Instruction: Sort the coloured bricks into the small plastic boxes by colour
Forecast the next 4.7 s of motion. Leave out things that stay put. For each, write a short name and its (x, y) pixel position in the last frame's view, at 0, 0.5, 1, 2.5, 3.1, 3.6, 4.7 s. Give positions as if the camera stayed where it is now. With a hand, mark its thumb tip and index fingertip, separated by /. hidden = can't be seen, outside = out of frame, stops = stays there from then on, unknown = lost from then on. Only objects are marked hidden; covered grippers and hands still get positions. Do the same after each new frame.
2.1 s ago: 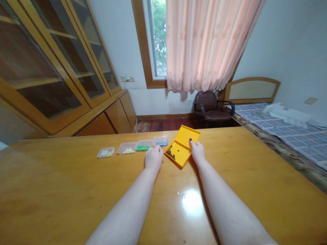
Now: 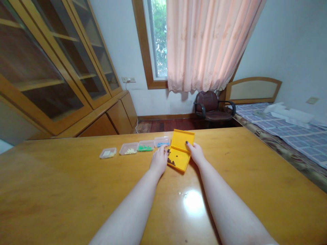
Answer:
yellow hinged plastic case: (180, 151) (178, 153) (176, 156) (185, 142) (190, 152) (187, 162) (172, 170)
clear box of blue bricks: (162, 142) (162, 142) (162, 142) (162, 142) (165, 144) (167, 148) (172, 168)
left hand: (166, 151)/(167, 147) (156, 147)/(159, 141) (169, 152)/(172, 148) (169, 154)/(165, 143) (168, 152)/(167, 138) (171, 148)/(174, 142) (170, 181)/(166, 158)
right hand: (186, 143)/(184, 144) (192, 142)/(181, 144) (173, 159)/(171, 153) (177, 151)/(184, 140) (185, 164)/(188, 152) (177, 177)/(183, 161) (178, 180)/(177, 164)

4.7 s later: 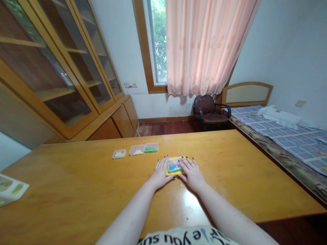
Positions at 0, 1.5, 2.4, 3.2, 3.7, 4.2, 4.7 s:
clear box of green bricks: (151, 148) (177, 159) (174, 161) stops
clear box of pale yellow bricks: (136, 150) (136, 150) (136, 150) (150, 167) (151, 162) (174, 156) (173, 156)
left hand: (173, 176)/(169, 157) (174, 167)/(175, 154) (168, 166)/(164, 151) (149, 175)/(149, 162) (150, 166)/(146, 157) (173, 160)/(168, 148) (122, 155)/(117, 148)
right hand: (180, 175)/(179, 162) (182, 169)/(186, 155) (183, 170)/(185, 157) (186, 166)/(186, 156) stops

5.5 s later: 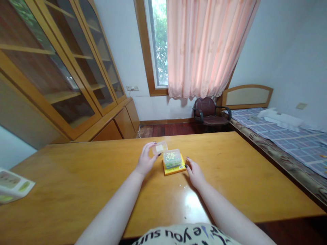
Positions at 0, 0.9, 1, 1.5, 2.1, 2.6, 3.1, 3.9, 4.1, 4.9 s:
yellow hinged plastic case: (174, 166) (175, 165) (174, 165) (174, 165) (174, 166) (175, 165) (174, 164) (209, 155) (216, 152) (217, 152)
clear box of blue bricks: (173, 165) (174, 165) (174, 164) (174, 164) (174, 164) (175, 163) (174, 164) (210, 153) (216, 150) (218, 151)
clear box of green bricks: (173, 161) (174, 161) (173, 162) (173, 161) (173, 161) (174, 161) (174, 160) (211, 150) (217, 148) (219, 148)
clear box of pale yellow bricks: (172, 157) (174, 158) (173, 158) (173, 158) (173, 158) (174, 157) (175, 156) (212, 147) (219, 145) (221, 144)
small clear box of white bricks: (160, 148) (172, 153) (172, 153) (172, 153) (172, 154) (174, 153) (174, 152) (214, 144) (221, 142) (222, 141)
left hand: (158, 153)/(156, 145) (170, 169)/(164, 155) (171, 170)/(164, 156) (171, 172)/(165, 158) (169, 171)/(163, 159) (173, 176)/(164, 160) (166, 171)/(163, 158) (165, 168)/(160, 161) stops
right hand: (187, 166)/(187, 158) (181, 174)/(183, 159) (181, 174)/(183, 159) unknown

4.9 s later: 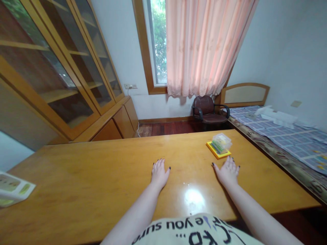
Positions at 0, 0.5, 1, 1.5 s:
left hand: (168, 168)/(163, 160) (174, 170)/(169, 158) (175, 168)/(166, 158) unknown
right hand: (215, 163)/(230, 158) (181, 170)/(185, 158) (178, 168)/(184, 157) (178, 168)/(184, 157)

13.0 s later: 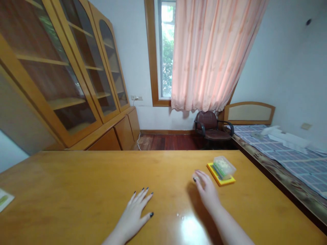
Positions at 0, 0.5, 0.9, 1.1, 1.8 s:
small clear box of white bricks: (198, 178) (170, 193) (163, 190) (164, 193) (162, 193)
left hand: (150, 214)/(152, 195) (169, 200)/(167, 186) (161, 194)/(163, 182) (167, 199)/(164, 183) (167, 196)/(163, 186)
right hand: (197, 181)/(195, 173) (174, 192)/(169, 188) (165, 198)/(163, 185) (166, 202)/(163, 186) (167, 203)/(164, 193)

